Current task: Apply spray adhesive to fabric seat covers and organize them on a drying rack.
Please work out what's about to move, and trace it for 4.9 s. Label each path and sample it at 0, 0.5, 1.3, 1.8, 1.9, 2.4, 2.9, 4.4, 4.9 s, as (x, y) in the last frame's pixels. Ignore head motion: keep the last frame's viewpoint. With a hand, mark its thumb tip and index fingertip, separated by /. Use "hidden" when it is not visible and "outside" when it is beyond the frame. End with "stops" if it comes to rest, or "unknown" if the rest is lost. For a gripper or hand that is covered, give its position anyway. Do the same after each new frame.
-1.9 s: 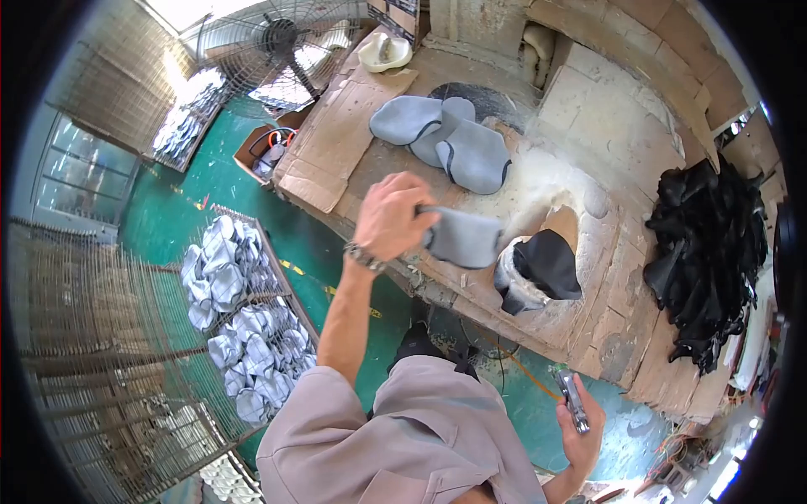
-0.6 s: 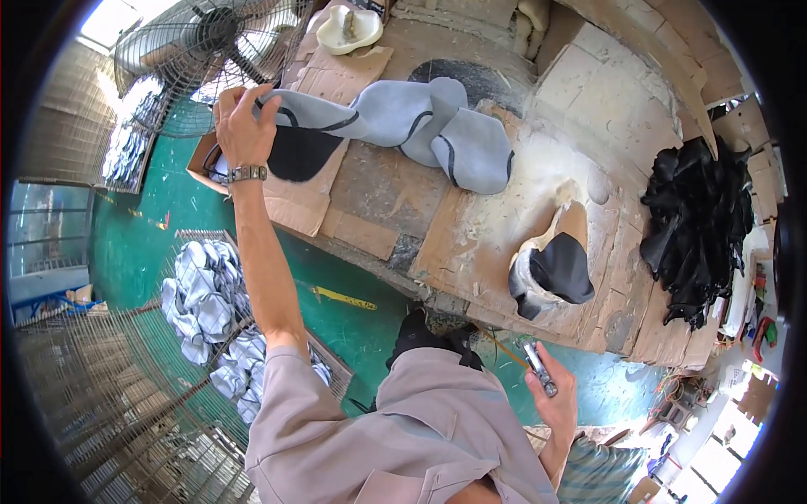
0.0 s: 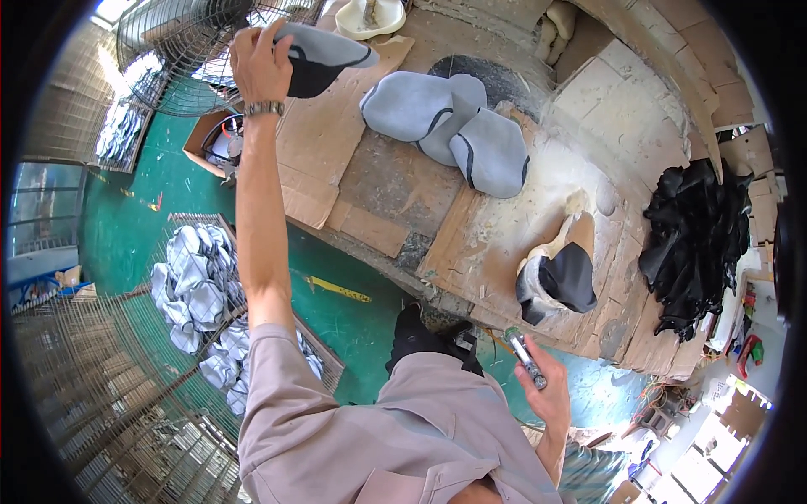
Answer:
gray seat cover with black trim: (322, 53) (312, 120) (336, 172) stops
metal spray gun: (526, 359) (525, 356) (530, 378) (586, 373) (606, 351) (598, 262) (607, 268) stops
left hand: (288, 43)/(283, 28) (284, 130)/(277, 114) (298, 205)/(281, 193) (276, 233)/(270, 228) (283, 255)/(277, 248) (327, 401)/(326, 395) (349, 383)/(346, 375) (204, 270)/(207, 269) (202, 197)/(207, 199)
right hand: (520, 370)/(529, 337) (519, 369)/(528, 337) (519, 384)/(534, 350) (570, 378)/(586, 353) (592, 357)/(607, 337) (587, 275)/(596, 269) (541, 323)/(545, 319) (207, 209)/(211, 205) (186, 175)/(194, 174)

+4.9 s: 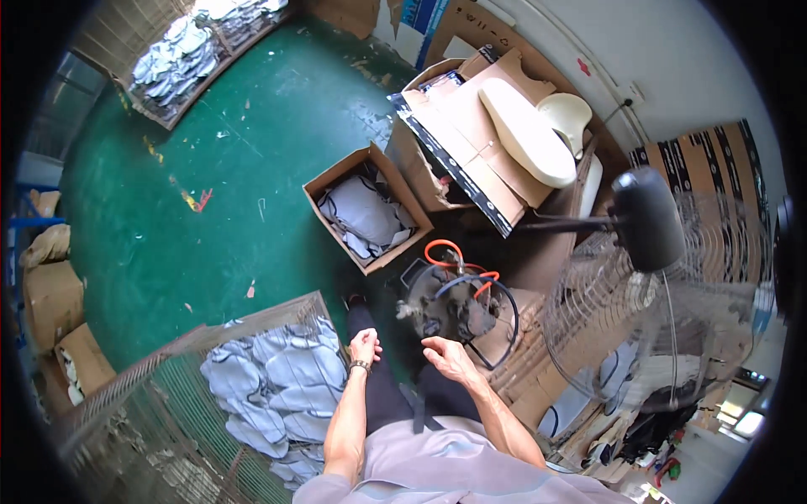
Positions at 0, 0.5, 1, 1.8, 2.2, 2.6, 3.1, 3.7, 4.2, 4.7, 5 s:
stack of gray seat covers: (363, 212) (363, 212) (369, 213) (380, 202) (398, 296) (459, 418) (504, 480) (553, 499) (596, 474) (590, 462) (590, 462)
left hand: (375, 329)/(375, 329) (354, 314)/(357, 313) (341, 314)/(346, 313) (348, 306)/(352, 306) (338, 309)/(350, 285) (439, 454)/(431, 407) outside/(496, 486) outside/(561, 497) (606, 495)/(606, 470) (603, 472)/(603, 453) (602, 472)/(603, 453)
right hand: (426, 351)/(425, 341) (361, 236)/(363, 236) (336, 217)/(351, 207) (381, 211)/(386, 201) (419, 338)/(420, 318) (481, 448)/(484, 433) outside/(513, 482) outside/(552, 499) (594, 491)/(595, 479) (591, 478)/(592, 471) (593, 478)/(592, 474)

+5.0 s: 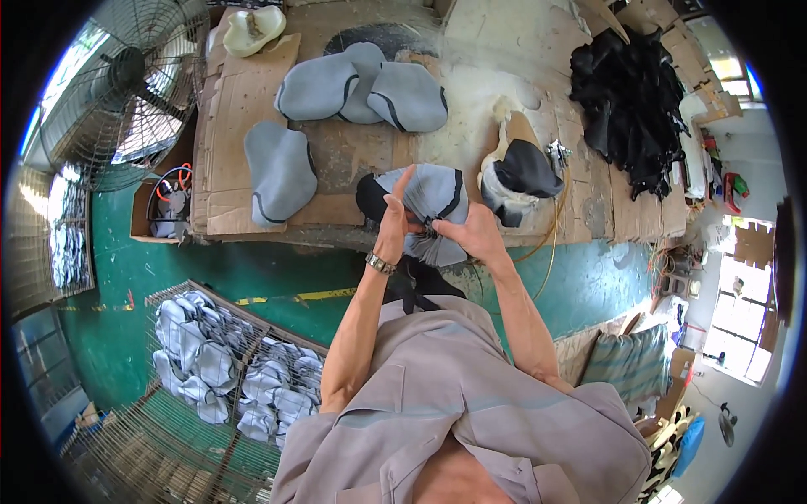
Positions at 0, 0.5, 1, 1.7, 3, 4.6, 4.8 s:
stack of gray seat covers: (424, 204) (420, 200) (541, 198) (648, 125) (543, 184) (518, 163) (529, 167)
left hand: (384, 194)/(410, 170) (432, 196)/(417, 167) (479, 147)/(462, 117) (611, 96)/(571, 53) (469, 173)/(470, 171) (540, 194)/(554, 158) (540, 194)/(551, 161)
right hand: (438, 223)/(455, 220) (421, 232)/(435, 207) (515, 287)/(533, 253) (642, 126)/(621, 98) (560, 188)/(544, 188) (545, 144)/(537, 131) (553, 149)/(545, 135)

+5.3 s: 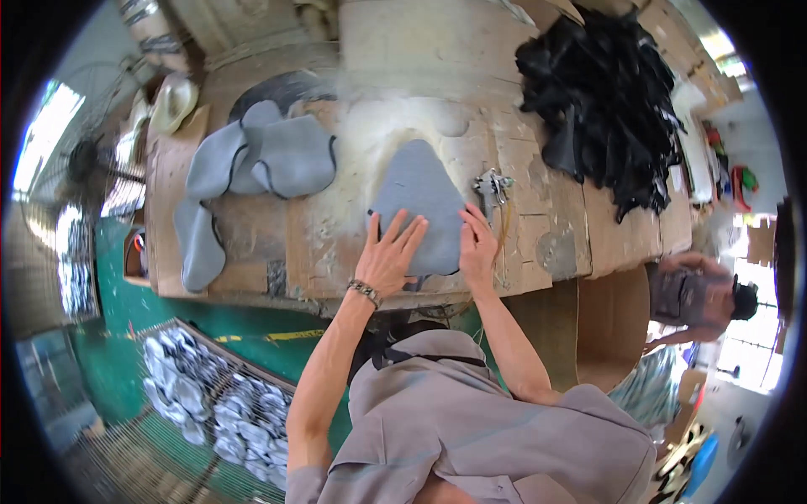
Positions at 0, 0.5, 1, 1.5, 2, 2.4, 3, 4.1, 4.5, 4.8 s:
metal spray gun: (492, 189) (481, 189) (489, 212) (517, 352) (535, 413) (543, 432) (559, 446) outside outside outside
stack of gray seat covers: (417, 205) (427, 207) (428, 208) (429, 206) (432, 210) (430, 219) stops
left hand: (413, 276)/(428, 219) (406, 279)/(425, 220) (404, 279)/(424, 219) (411, 262)/(432, 209) (406, 275)/(438, 212) (390, 295)/(373, 250) (322, 404)/(320, 398) (304, 377)/(303, 374) (298, 364)/(299, 360) (306, 335)/(305, 326)
right hand: (468, 220)/(463, 208) (480, 216)/(493, 202) (501, 237)/(509, 233) (517, 386)/(520, 374) (517, 469)/(535, 431) (525, 485)/(551, 453) (535, 497)/(558, 468) outside outside outside

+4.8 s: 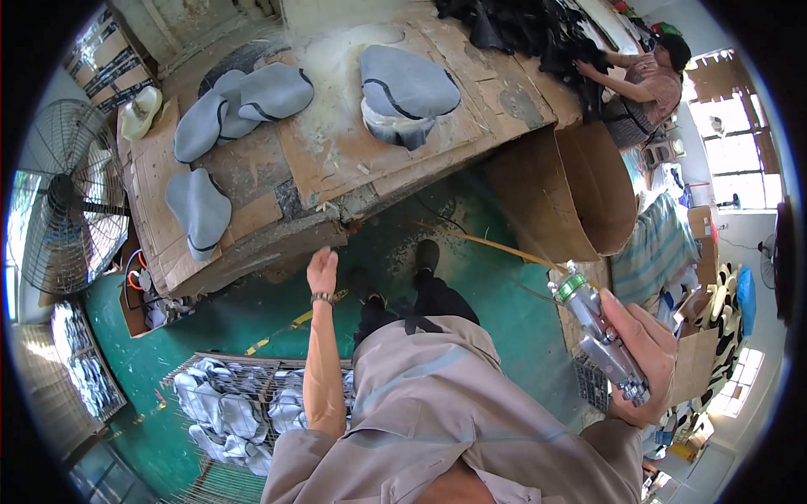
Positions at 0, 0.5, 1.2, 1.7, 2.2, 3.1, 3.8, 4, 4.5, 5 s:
metal spray gun: (599, 333) (629, 281) (641, 215) (644, 158) (635, 139) (650, 193) (649, 193) (648, 190) (631, 178) (610, 159)
gray seat cover with black trim: hidden hidden hidden hidden hidden hidden (404, 80) (403, 80) (406, 71) (233, 161)
left hand: (333, 252)/(329, 247) (394, 95)/(386, 80) (371, 102)/(363, 86) (361, 111)/(346, 95) (354, 305)/(356, 303) (347, 211)/(339, 205) (396, 99)/(391, 91) (394, 94)/(388, 88) (374, 66)/(370, 62) (240, 197)/(230, 182)
right hand: (599, 345)/(610, 291) (628, 297)/(631, 252) (643, 238)/(638, 190) (647, 172)/(638, 137) (642, 156)/(627, 115) (654, 202)/(645, 166) (655, 202)/(646, 176) (656, 199)/(641, 178) (638, 189)/(624, 153) (615, 171)/(598, 133)

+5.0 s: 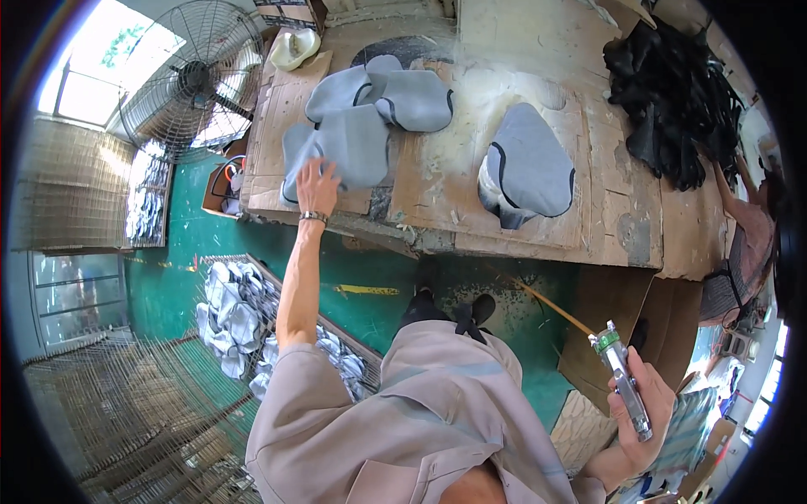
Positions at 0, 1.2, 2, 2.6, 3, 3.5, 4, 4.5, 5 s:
metal spray gun: (623, 381) (656, 401) (529, 465) (511, 499) (558, 484) (600, 456) (659, 415) (665, 397) (640, 435)
gray seat cover with black trim: (349, 146) (355, 167) stops
left hand: (336, 183)/(335, 166) (382, 338)/(385, 329) (376, 328)/(382, 321) (414, 248)/(413, 239) (512, 173)/(510, 154) (498, 164)/(497, 147) (491, 157)/(488, 138) (394, 317)/(392, 311) (388, 320)/(389, 319)
right hand: (617, 395)/(636, 348) (643, 418)/(670, 379) (523, 474)/(561, 439) outside/(537, 483) (546, 493)/(588, 464) (586, 468)/(622, 432) (649, 430)/(673, 394) (659, 410)/(683, 366) (634, 447)/(661, 407)

